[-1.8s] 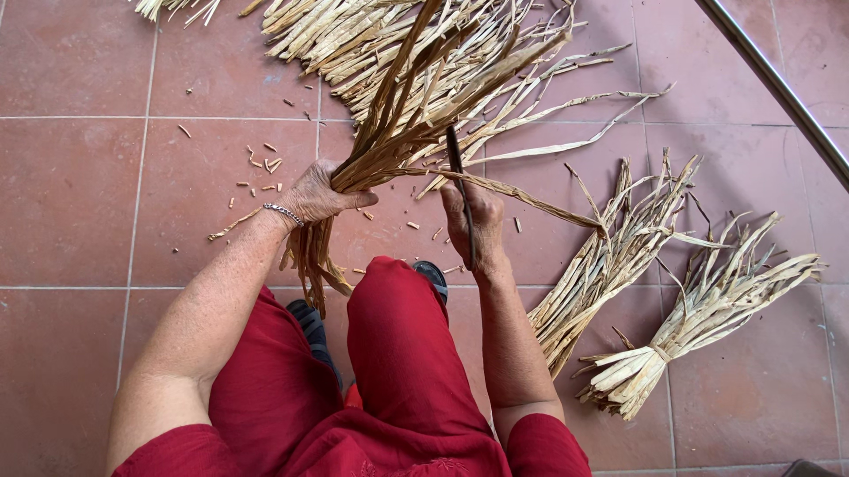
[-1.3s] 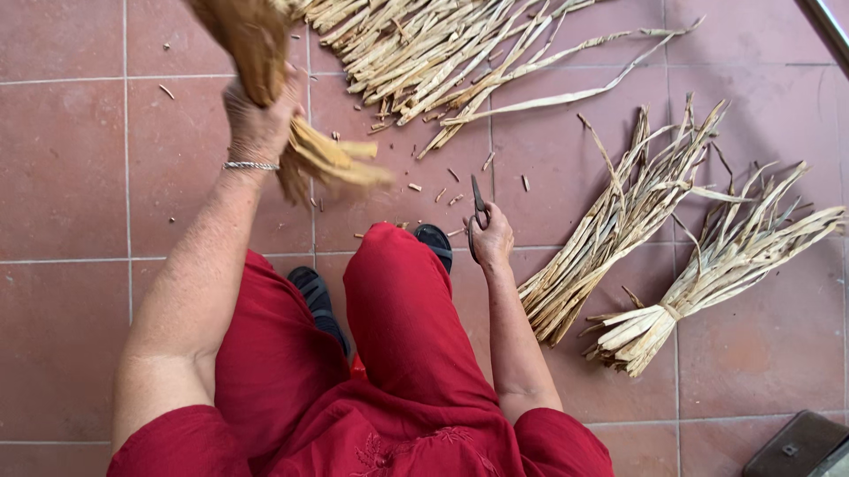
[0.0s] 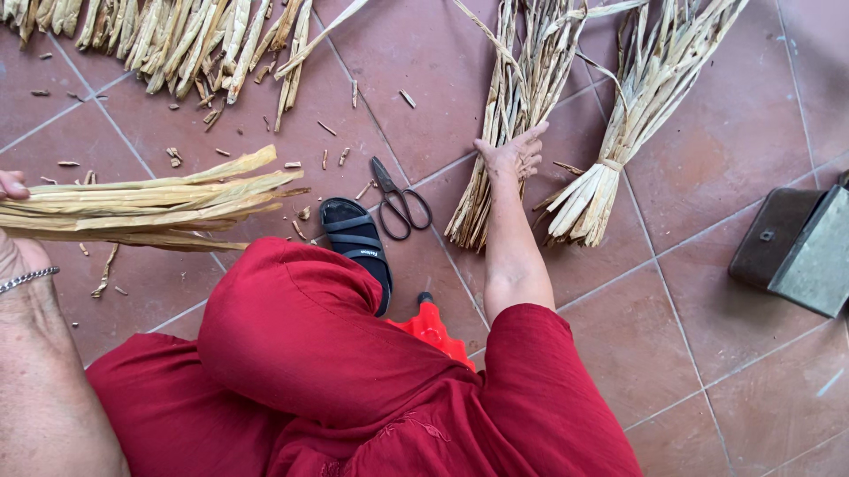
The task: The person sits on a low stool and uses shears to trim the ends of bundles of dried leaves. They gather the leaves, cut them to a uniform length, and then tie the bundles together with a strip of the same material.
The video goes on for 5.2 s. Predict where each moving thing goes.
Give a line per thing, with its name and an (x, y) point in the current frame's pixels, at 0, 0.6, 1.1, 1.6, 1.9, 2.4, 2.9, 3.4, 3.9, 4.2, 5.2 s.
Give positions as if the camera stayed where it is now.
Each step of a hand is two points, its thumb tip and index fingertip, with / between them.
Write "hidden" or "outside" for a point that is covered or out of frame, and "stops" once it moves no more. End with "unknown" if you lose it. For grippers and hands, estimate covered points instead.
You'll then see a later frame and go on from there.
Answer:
large bundle of dried leaves: (93, 212) (78, 210) outside outside outside outside (54, 252) (43, 241) outside outside (39, 38)
loose bunch of dried leaves: (520, 106) (517, 89) (233, 8) outside hidden hidden hidden hidden hidden hidden hidden
left hand: outside/(7, 203) outside outside outside outside outside (109, 299)/(22, 276) (99, 296)/(45, 242) (49, 241)/outside outside (47, 356)/(60, 352)
right hand: (477, 144)/(554, 123) (493, 130)/(521, 114) (302, 77)/(297, 15) (12, 212)/outside (75, 275)/outside (51, 316)/outside (121, 273)/(74, 268) (115, 289)/(72, 283) (36, 262)/(5, 220) outside outside

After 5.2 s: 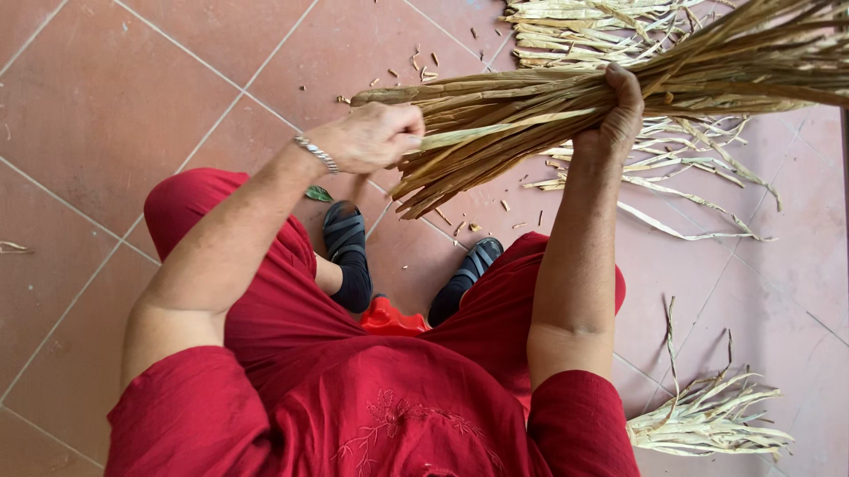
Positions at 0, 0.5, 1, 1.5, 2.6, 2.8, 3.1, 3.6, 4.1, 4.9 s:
large bundle of dried leaves: (624, 93) (649, 112) (567, 80) (553, 74) (491, 81) (486, 72) (484, 68) (447, 71) (489, 78) (539, 62)
dried leaf tying strip: (484, 130) (192, 87) outside (459, 38) (374, 76) (370, 66) (366, 75) (371, 59) (388, 62) (459, 102)
left hand: (414, 137)/(407, 141) outside (421, 16)/(414, 10) (500, 87)/(504, 70) (473, 160)/(487, 126) (473, 151)/(484, 120) (473, 151)/(484, 117) (455, 127)/(459, 99) (475, 144)/(464, 96) (485, 131)/(494, 112)
right hand: (617, 69)/(618, 66) (648, 91)/(649, 88) (540, 87)/(531, 71) (527, 78)/(519, 35) (463, 86)/(467, 74) (458, 82)/(467, 69) (453, 83)/(466, 67) (491, 128)/(493, 102) (448, 123)/(444, 110) (467, 96)/(482, 61)

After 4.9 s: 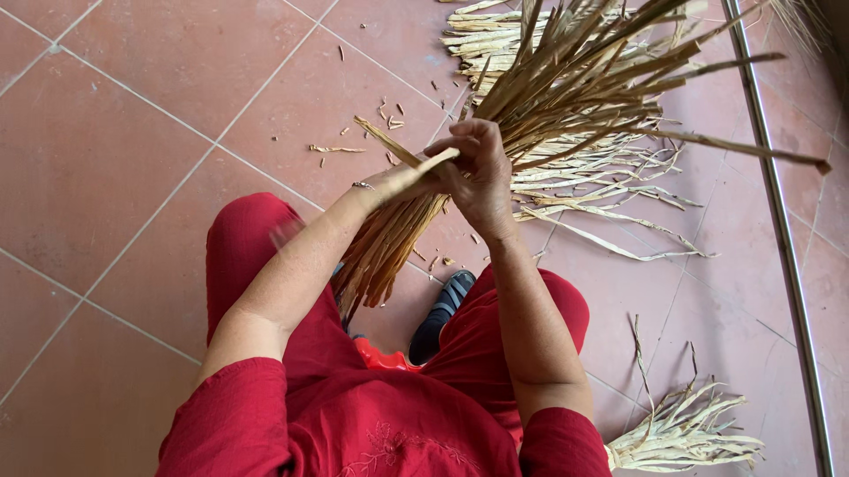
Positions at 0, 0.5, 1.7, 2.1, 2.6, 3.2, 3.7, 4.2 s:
large bundle of dried leaves: (497, 126) (452, 122) (417, 104) (469, 134) (445, 109) (513, 126) (500, 129) (501, 132)
dried leaf tying strip: (435, 160) (436, 150) (416, 136) (438, 171) (427, 147) (464, 131) (458, 148) (465, 157)
left hand: (457, 182)/(464, 166) (415, 144)/(437, 147) (381, 96)/(400, 110) (429, 131)/(440, 132) (411, 107)/(422, 112) (446, 134)/(438, 117) (448, 137)/(452, 115) (452, 137)/(450, 120)
right hand: (442, 157)/(453, 131) (462, 163)/(462, 155) (469, 147)/(468, 154) (478, 137)/(477, 128) (456, 159)/(451, 135) (483, 138)/(489, 123) (473, 145)/(474, 129) (478, 158)/(473, 135)

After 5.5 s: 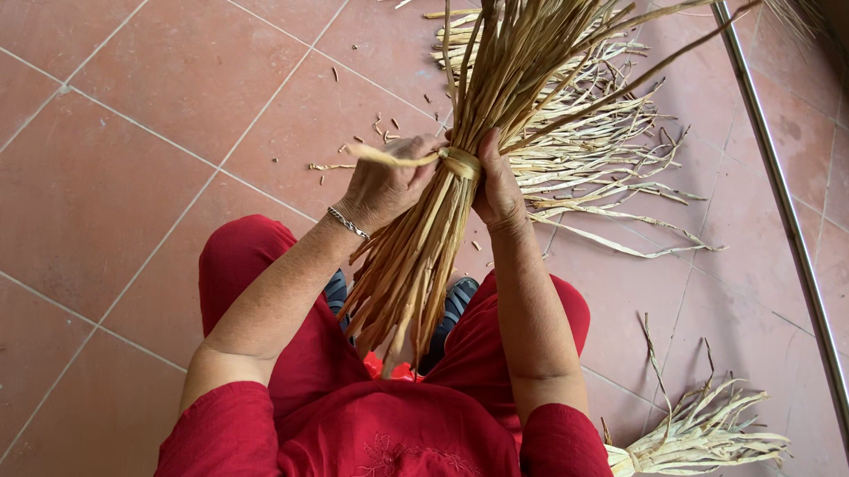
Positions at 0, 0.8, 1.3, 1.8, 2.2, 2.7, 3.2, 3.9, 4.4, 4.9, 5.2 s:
large bundle of dried leaves: (471, 133) (454, 133) (455, 132) (453, 134) (446, 140) (468, 138) (409, 82) (475, 107) (540, 92) (510, 116) (545, 128)
dried leaf tying strip: (456, 162) (451, 171) (450, 173) (449, 174) (445, 180) (468, 141) (405, 60) (534, 44) (632, 32) hidden hidden
left hand: (432, 157)/(437, 140) (438, 161)/(434, 155) (434, 168)/(442, 149) (434, 169)/(440, 156) (442, 174)/(424, 171) (445, 214)/(444, 162) (421, 132)/(412, 110) (435, 192)/(431, 143) (472, 201)/(462, 144) (465, 170)/(466, 146) (516, 145)/(520, 126)
right hand: (496, 137)/(452, 136) (474, 133)/(450, 128) (479, 135)/(450, 126) (480, 132)/(445, 135) (477, 135)/(442, 140) (530, 116)/(497, 101) (385, 208)/(435, 130) (476, 140)/(485, 123) (500, 140)/(511, 127) (522, 149)/(517, 137) (594, 151)/(581, 138)

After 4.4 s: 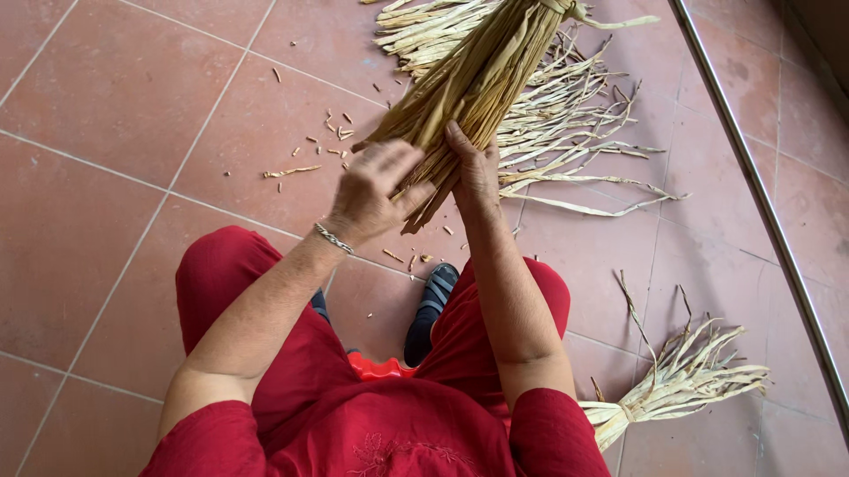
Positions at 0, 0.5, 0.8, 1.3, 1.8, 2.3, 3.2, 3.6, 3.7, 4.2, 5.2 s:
large bundle of dried leaves: (484, 73) (460, 101) (499, 108) (601, 222) (651, 313) (712, 272) stops
small tied bundle of pale leaves: (667, 390) (667, 390) (667, 390) (667, 390) (667, 390) (667, 390) (787, 459) (809, 388) (754, 353) (735, 338) (735, 338)
dried leaf tying strip: (557, 5) hidden hidden hidden (750, 305) hidden hidden hidden hidden hidden hidden
left hand: (431, 192)/(412, 137) (418, 163)/(417, 138) (463, 131)/(465, 112) (557, 216)/(558, 182) (519, 242)/(521, 228) (497, 227)/(495, 217) (465, 242)/(462, 238) (465, 242)/(462, 238) (463, 241)/(460, 236) (453, 241)/(452, 238) (495, 189)/(494, 180)
right hand: (449, 128)/(459, 113) (472, 133)/(467, 121) (540, 126)/(528, 113) (584, 262)/(590, 254) (615, 343)/(620, 339) (704, 345)/(714, 361) (646, 422)/(680, 462) (751, 367)/(806, 413) (730, 360)/(774, 400) (587, 319)/(599, 319) (519, 189)/(518, 197)

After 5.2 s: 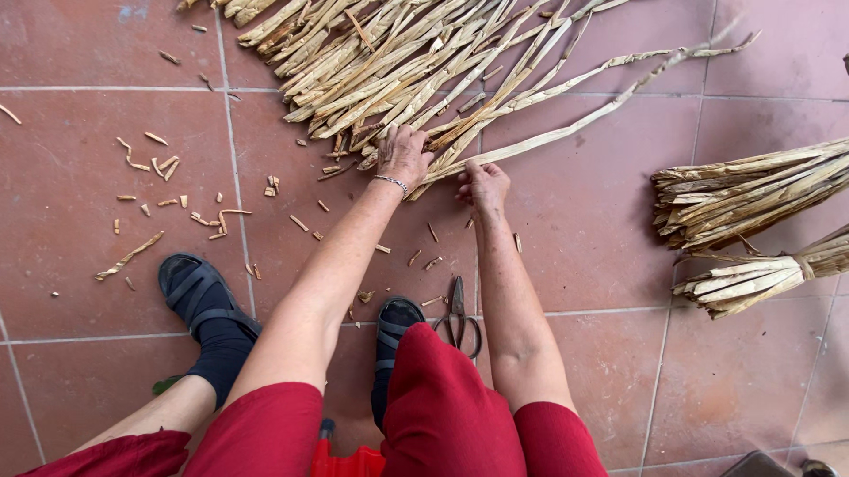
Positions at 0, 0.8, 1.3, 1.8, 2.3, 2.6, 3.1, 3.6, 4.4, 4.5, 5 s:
black metal shears: (458, 319) (458, 319) (453, 321) (459, 305) (409, 352) (413, 343) (437, 342) (476, 321) (451, 267) (445, 264) (446, 260)
single dried leaf: (444, 133) (404, 143) (235, 338) (240, 350) (239, 364) (240, 365) (189, 380) hidden hidden hidden hidden
single dried leaf: hidden hidden hidden hidden hidden hidden hidden hidden (382, 93) (396, 100) (398, 113)
left hand: (433, 154)/(427, 139) (430, 266)/(448, 252) (350, 261)/(355, 248) (363, 271)/(365, 261) (375, 296)/(378, 285) (375, 300)/(377, 293) (327, 303)/(333, 292) (102, 428)/(123, 433) (358, 164)/(349, 162) (380, 172)/(371, 167) (401, 170)/(394, 167)
right hand: (465, 149)/(467, 160) (446, 271)/(443, 261) (444, 337)/(463, 320) (448, 313)/(459, 287) (395, 375)/(412, 314) (403, 355)/(413, 316) (429, 352)/(436, 313) (470, 337)/(470, 318) (441, 283)/(456, 254) (436, 282)/(451, 255) (440, 273)/(450, 252)

